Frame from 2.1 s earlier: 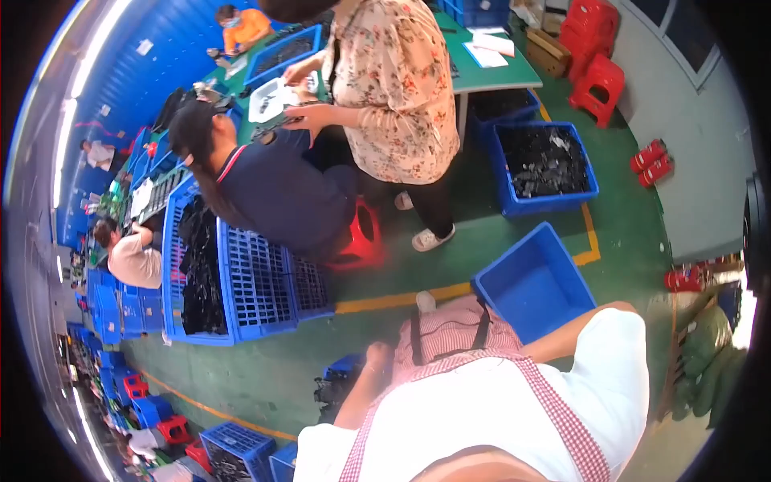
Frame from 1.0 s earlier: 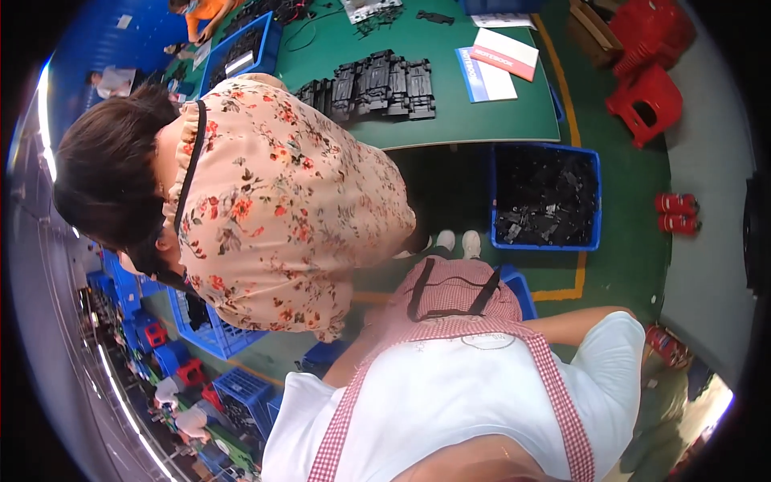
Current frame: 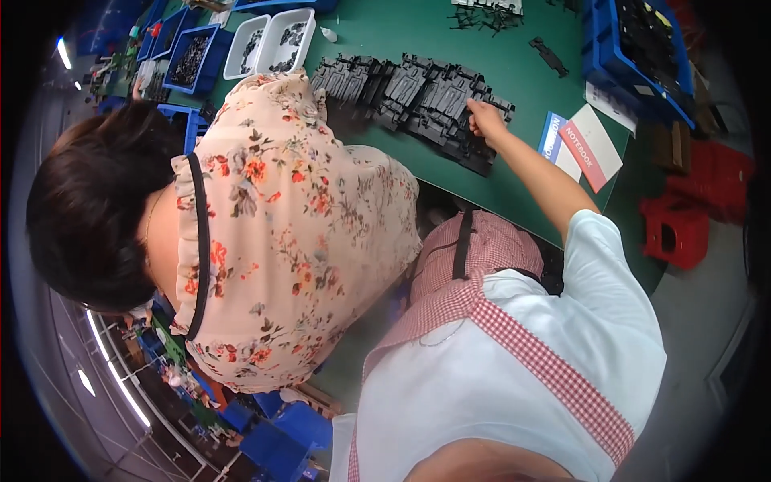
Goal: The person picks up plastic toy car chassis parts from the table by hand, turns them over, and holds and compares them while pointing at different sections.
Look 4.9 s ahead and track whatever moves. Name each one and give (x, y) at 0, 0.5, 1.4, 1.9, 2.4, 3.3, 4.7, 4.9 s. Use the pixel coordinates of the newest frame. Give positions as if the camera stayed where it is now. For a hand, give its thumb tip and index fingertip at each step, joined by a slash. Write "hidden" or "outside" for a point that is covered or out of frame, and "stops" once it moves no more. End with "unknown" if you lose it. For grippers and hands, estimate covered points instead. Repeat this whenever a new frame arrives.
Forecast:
black plastic toy car chassis: (485, 130) (492, 124) (488, 153) (488, 134) (469, 130) (440, 126) (429, 124) (427, 125)
left hand: (405, 312)/(403, 306) (426, 283)/(422, 279) (477, 199)/(494, 203) (481, 181)/(499, 189) (461, 173)/(482, 176) (438, 143)/(454, 144) (441, 154)/(457, 156) (439, 155)/(455, 156)
right hand: (469, 100)/(469, 113) (475, 105)/(479, 119) (509, 134)/(511, 151) (512, 117)/(512, 134) (492, 111)/(494, 129) (458, 104)/(451, 119) (447, 107)/(437, 121) (446, 107)/(432, 120)

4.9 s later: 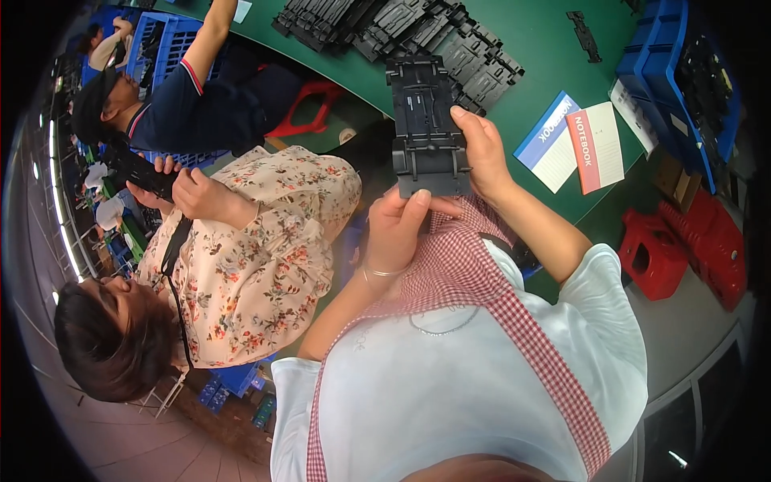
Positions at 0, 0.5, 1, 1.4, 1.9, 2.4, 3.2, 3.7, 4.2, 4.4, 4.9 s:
black plastic toy car chassis: (426, 124) (432, 121) (427, 116) (430, 131) (416, 126) (395, 102) (393, 98) (413, 106) (416, 126) (415, 151) (432, 189)
left hand: (427, 192)/(447, 194) (429, 199)/(445, 197) (397, 184)/(421, 181) (383, 186)/(405, 187) (365, 174)/(386, 172) (443, 134)/(442, 97) (429, 140)/(438, 101) (455, 138)/(457, 102) (462, 160)/(463, 127) (463, 190)/(461, 158) (480, 234)/(477, 203)
right hand: (458, 110)/(435, 122) (471, 89)/(454, 99) (468, 89)/(451, 105) (492, 71)/(472, 92) (471, 81)/(461, 86) (468, 79)/(457, 76) (467, 79)/(456, 76) (479, 84)/(470, 83) (479, 103)/(473, 107) (475, 127)/(469, 131) (491, 160)/(483, 162)

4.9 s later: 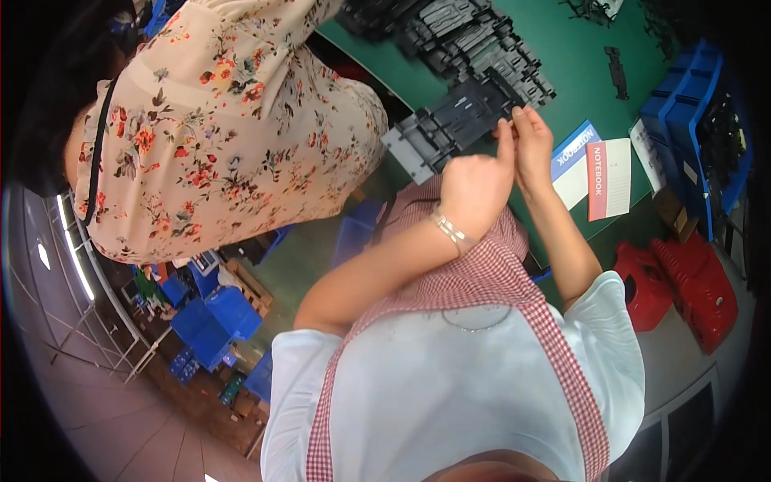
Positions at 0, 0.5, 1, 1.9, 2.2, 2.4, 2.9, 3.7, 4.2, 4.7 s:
black plastic toy car chassis: (455, 124) (464, 118) (466, 113) (448, 102) (444, 107) (441, 109) (438, 100) (439, 113) (455, 116) (457, 117)
left hand: (497, 165)/(501, 126) (515, 154)/(506, 114) (504, 132)/(505, 102) (475, 102)/(475, 83) (474, 106)/(474, 91) (471, 105)/(473, 87) (472, 107)/(469, 92) (476, 121)/(476, 112) (482, 205)/(479, 198) (411, 162)/(423, 170)
right hand: (518, 109)/(510, 111) (528, 106)/(521, 105) (525, 97)/(517, 98) (504, 81)/(496, 83) (503, 85)/(494, 85) (503, 81)/(496, 82) (498, 75)/(488, 75) (500, 85)/(492, 84) (510, 93)/(501, 95) (511, 97)/(502, 101)

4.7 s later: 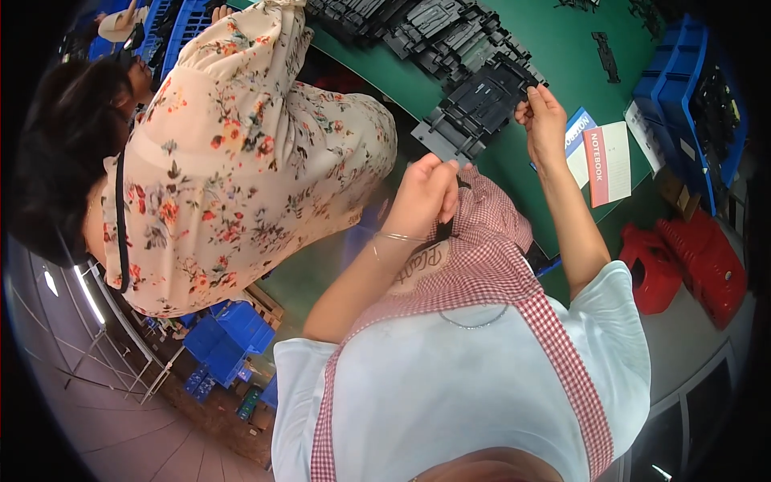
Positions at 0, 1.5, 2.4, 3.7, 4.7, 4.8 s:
black plastic toy car chassis: (477, 110) (482, 86) (496, 66) (503, 75) (505, 81) (507, 82)
left hand: (456, 165)/(467, 172) (466, 131)/(470, 138) (491, 109)/(497, 120) (495, 119)/(499, 132) (499, 127)/(505, 138) (498, 128)/(506, 138)
right hand: (533, 89)/(525, 93) (540, 72)/(530, 76) (544, 56)/(534, 57) (553, 66)/(541, 67) (553, 72)/(541, 74) (553, 72)/(541, 74)

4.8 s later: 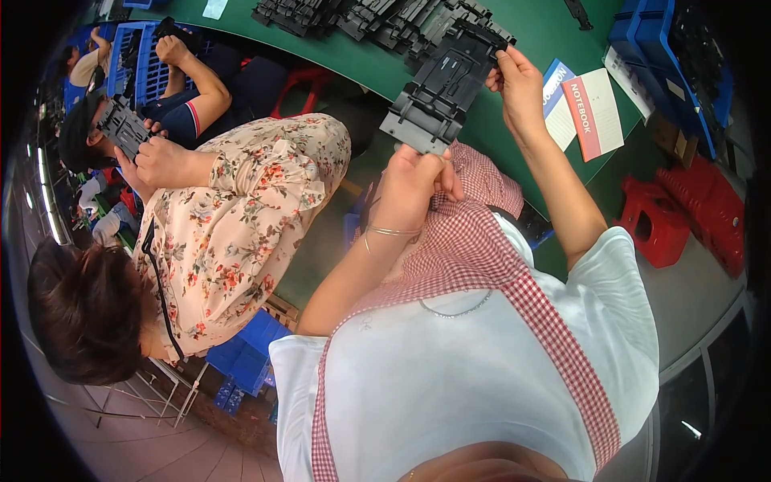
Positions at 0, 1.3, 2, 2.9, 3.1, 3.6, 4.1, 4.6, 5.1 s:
black plastic toy car chassis: (446, 88) (442, 91) (446, 92) (429, 103) (429, 113) (419, 108) (394, 98) (404, 90) (396, 83)
left hand: (439, 152)/(449, 160) (455, 166)/(455, 202) (454, 171)/(453, 203) (429, 169)/(449, 175) (432, 163)/(462, 172) (404, 153)/(434, 157) (410, 152)/(431, 146) (425, 148)/(441, 141) (415, 144)/(432, 138)
right hand: (502, 53)/(488, 57) (489, 62)/(490, 39) (489, 65)/(491, 40) (471, 77)/(476, 49) (465, 84)/(456, 76) (476, 96)/(460, 94) (452, 140)/(445, 143) (458, 132)/(454, 140) (456, 131)/(452, 135)

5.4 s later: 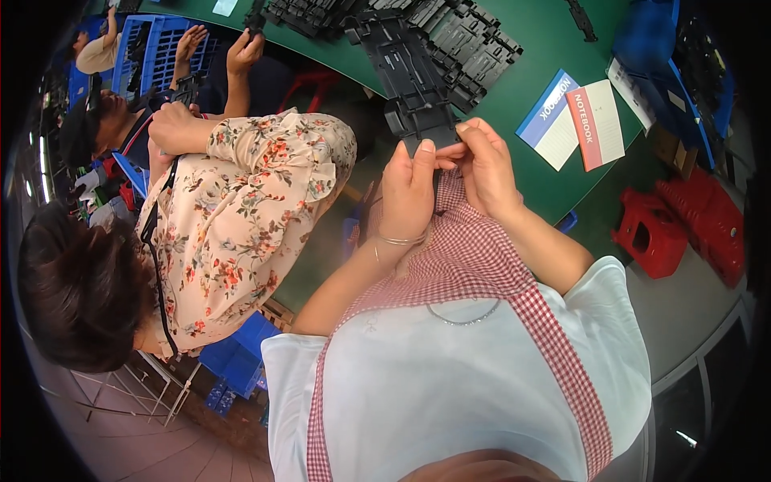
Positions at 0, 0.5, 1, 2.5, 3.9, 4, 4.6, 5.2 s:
black plastic toy car chassis: (405, 81) (410, 83) (415, 84) (414, 77) (420, 209) (421, 241) (415, 322) (409, 307)
left hand: (430, 142)/(444, 138) (429, 140)/(443, 134) (436, 145)/(448, 139) (430, 140)/(447, 132) (422, 253)/(440, 242) (424, 283)/(440, 276) (422, 349)/(433, 344) (420, 340)/(430, 334)
right hand: (464, 126)/(462, 135) (465, 130)/(462, 137) (469, 130)/(466, 137) (467, 129)/(463, 136) (460, 242)/(453, 251) (456, 271)/(451, 280) (445, 339)/(440, 342) (441, 326)/(439, 331)

